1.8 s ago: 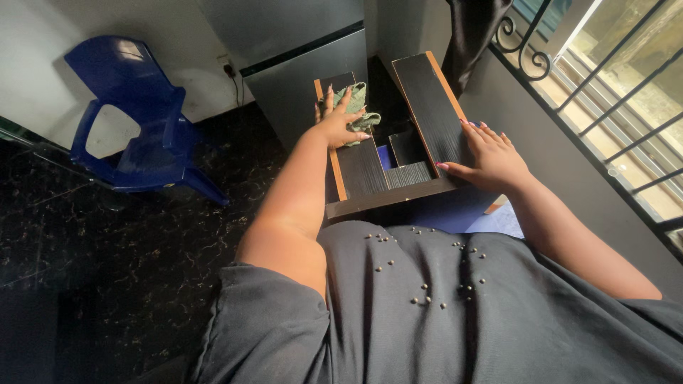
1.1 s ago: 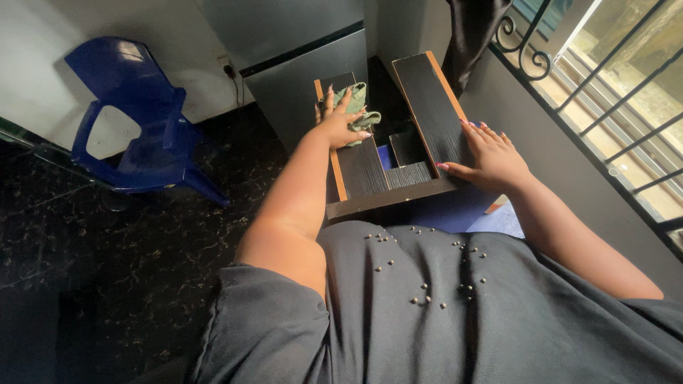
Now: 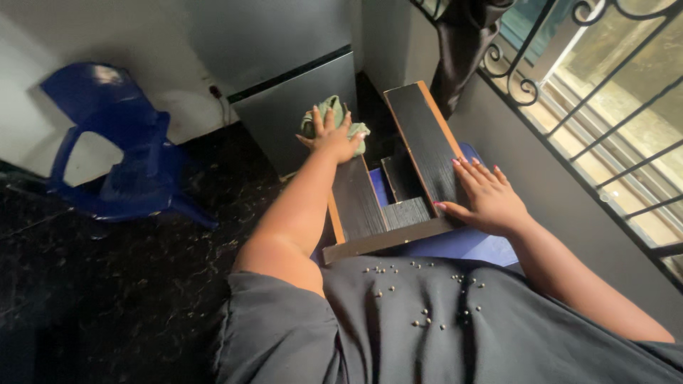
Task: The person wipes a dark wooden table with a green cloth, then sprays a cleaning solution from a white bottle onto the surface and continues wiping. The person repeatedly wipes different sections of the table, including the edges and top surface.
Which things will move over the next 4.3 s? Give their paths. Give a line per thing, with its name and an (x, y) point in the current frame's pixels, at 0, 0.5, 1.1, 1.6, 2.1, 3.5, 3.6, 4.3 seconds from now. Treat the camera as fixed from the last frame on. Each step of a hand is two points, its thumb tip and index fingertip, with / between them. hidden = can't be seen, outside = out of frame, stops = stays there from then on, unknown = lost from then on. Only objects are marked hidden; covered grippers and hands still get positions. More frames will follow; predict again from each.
green cloth: (333, 122) (322, 111) (351, 150) (361, 185) (261, 168) (420, 196) (396, 200) (413, 202)
left hand: (363, 135)/(350, 115) (348, 109)/(328, 96) (372, 176)/(366, 148) (368, 225)/(374, 203) (228, 169)/(241, 154) (252, 218)/(252, 184) (250, 213)/(255, 180) (247, 208)/(254, 180)
right hand: (442, 208)/(458, 160) (443, 214)/(459, 166) (446, 208)/(464, 155) (449, 202)/(469, 154) (450, 202)/(467, 150) (419, 213)/(419, 198) (393, 224)/(392, 209) (417, 225)/(417, 219)

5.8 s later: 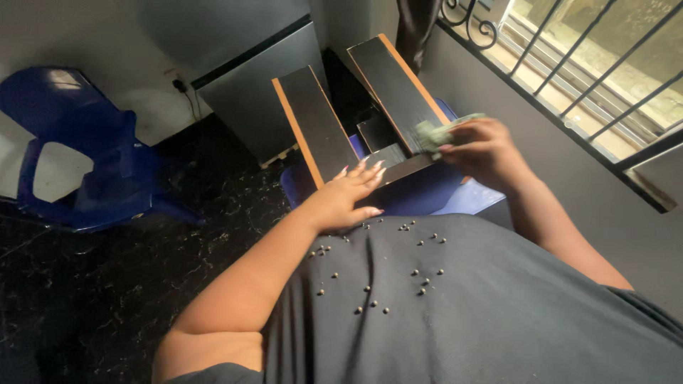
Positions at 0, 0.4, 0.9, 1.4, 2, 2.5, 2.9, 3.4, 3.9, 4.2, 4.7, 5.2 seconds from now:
green cloth: (440, 134) (393, 161) (454, 139) (456, 138) (470, 137) (468, 138) (464, 135) (475, 91) (382, 134) (346, 145) (268, 56) (354, 130)
small dark wooden table: (374, 137) (374, 137) (376, 134) (368, 138) (377, 136) (364, 133) (364, 127) (364, 125) (344, 126) (321, 135) (305, 148) (311, 135)
left hand: (377, 215)/(382, 174) (373, 211)/(371, 173) (332, 202)/(322, 179) (335, 228)/(327, 213) (345, 226)/(336, 211) (363, 198)/(328, 179) (361, 188)/(320, 182) (366, 189)/(328, 182) (374, 185)/(332, 163) (369, 206)/(326, 150) (360, 210)/(316, 152) (367, 191)/(286, 139)
right hand: (445, 161)/(442, 151) (413, 193)/(397, 179) (476, 138)/(474, 138) (484, 124)/(477, 126) (502, 121)/(488, 116) (496, 133)/(472, 133) (490, 134)/(474, 132) (487, 95)/(504, 77) (399, 137)/(378, 129) (360, 148)/(344, 139) (282, 60)/(279, 53) (371, 134)/(358, 113)

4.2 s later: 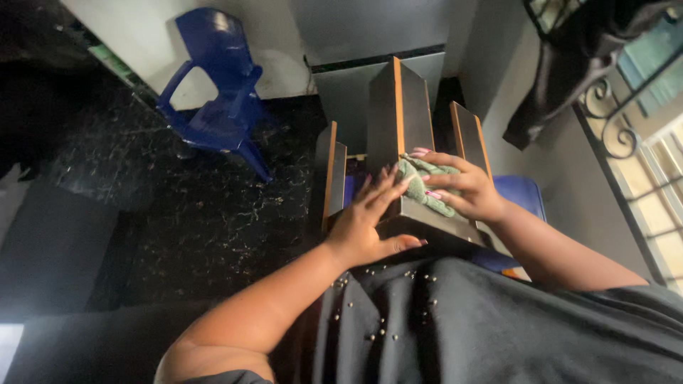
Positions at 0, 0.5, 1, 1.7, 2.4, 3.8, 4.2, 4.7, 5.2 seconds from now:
green cloth: (425, 183) (396, 77) (439, 175) (452, 174) (503, 161) (492, 206) (481, 166) (497, 121) (496, 114)
small dark wooden table: (408, 165) (389, 169) (400, 161) (400, 164) (405, 163) (435, 201) (434, 194) stops
left hand: (417, 246)/(405, 180) (408, 245)/(397, 177) (422, 233)/(376, 154) (355, 231)/(336, 180) (361, 246)/(339, 237) (392, 208)/(374, 172) (405, 228)/(391, 182) (407, 237)/(392, 188) (406, 230)/(389, 186)
right hand: (436, 193)/(426, 178) (407, 85)/(407, 78) (453, 186)/(451, 162) (446, 201)/(450, 167) (497, 185)/(505, 160) (494, 238)/(504, 210) (462, 187)/(473, 164) (469, 127)/(489, 107) (490, 118)/(514, 112)

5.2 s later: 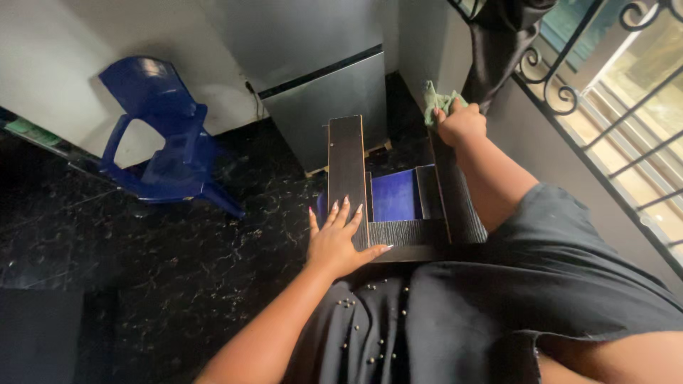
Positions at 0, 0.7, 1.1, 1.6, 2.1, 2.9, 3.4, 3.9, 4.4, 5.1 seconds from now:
green cloth: (440, 103) (451, 159) (478, 190) (545, 203) (447, 224) (424, 227) (376, 230) (443, 177) (418, 246) (391, 239)
left hand: (386, 251)/(356, 207) (384, 244)/(356, 202) (381, 242)/(355, 202) (383, 247)/(355, 205) (383, 247)/(356, 207) (361, 225)/(342, 191) (325, 230)/(325, 184) (351, 220)/(331, 188) (369, 223)/(325, 190) (362, 218)/(318, 181)
right hand: (435, 109)/(456, 97) (446, 172)/(479, 147) (487, 206)/(502, 189) (534, 183)/(553, 154) (451, 228)/(468, 194) (439, 238)/(421, 207) (384, 239)/(378, 221) (434, 184)/(439, 164) (442, 260)/(416, 253) (409, 249)/(397, 229)

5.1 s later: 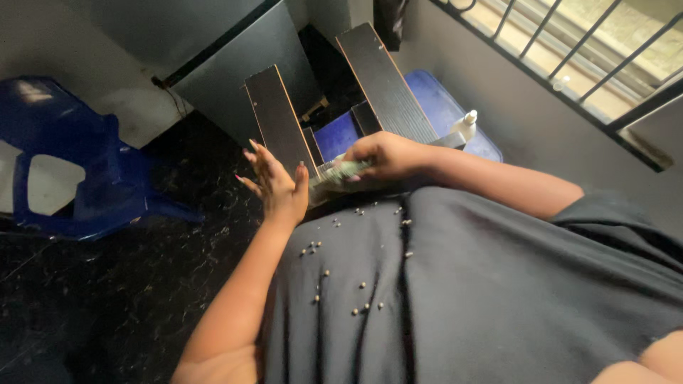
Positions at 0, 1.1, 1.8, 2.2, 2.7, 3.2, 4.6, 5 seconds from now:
green cloth: (339, 177) (348, 191) (301, 171) (311, 168) (294, 120) (283, 90) (312, 166) (312, 166)
left hand: (307, 166)/(254, 144) (345, 218)/(354, 181) (312, 184)/(310, 159) (323, 174)/(328, 164) (306, 120)/(305, 111) (295, 84)/(293, 74) (297, 97)/(264, 84) (300, 109)/(279, 94)
right hand: (358, 181)/(343, 166) (408, 134)/(413, 107) (401, 150)/(405, 121) (399, 159)/(412, 112) (399, 157)/(400, 116) (403, 157)/(403, 116) (400, 158)/(409, 114) (398, 158)/(408, 113)

